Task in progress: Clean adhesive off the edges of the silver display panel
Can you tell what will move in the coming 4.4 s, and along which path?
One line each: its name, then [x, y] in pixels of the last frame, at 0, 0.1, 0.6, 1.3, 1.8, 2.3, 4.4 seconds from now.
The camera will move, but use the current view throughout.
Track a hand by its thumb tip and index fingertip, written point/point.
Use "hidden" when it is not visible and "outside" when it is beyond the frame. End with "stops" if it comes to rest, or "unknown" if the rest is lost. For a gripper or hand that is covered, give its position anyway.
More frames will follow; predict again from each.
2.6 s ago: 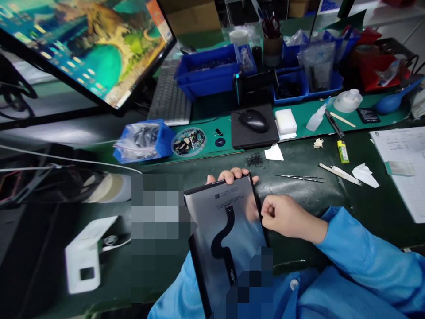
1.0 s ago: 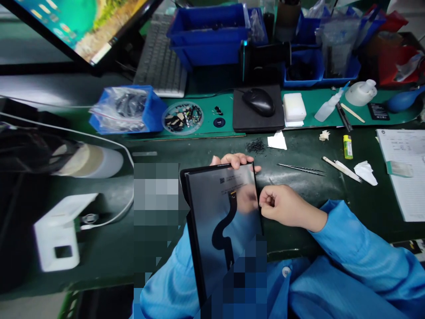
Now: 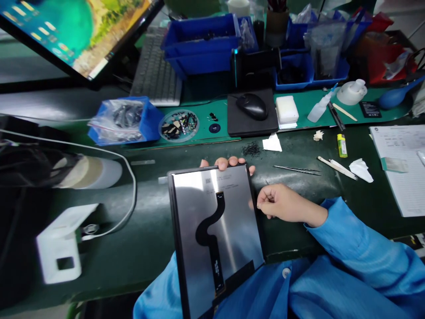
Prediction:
right hand: [260, 208]/[260, 210] [259, 206]/[259, 209] [253, 210]/[256, 213] [261, 206]/[261, 211] [263, 207]/[264, 211] [258, 210]/[263, 211] [255, 200]/[255, 205]

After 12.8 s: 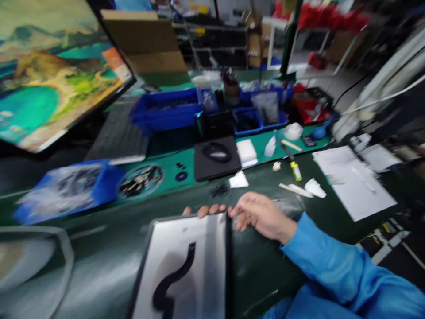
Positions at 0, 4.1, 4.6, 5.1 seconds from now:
right hand: [234, 206]/[235, 212] [232, 224]/[235, 235] [232, 219]/[237, 229] [242, 195]/[242, 201]

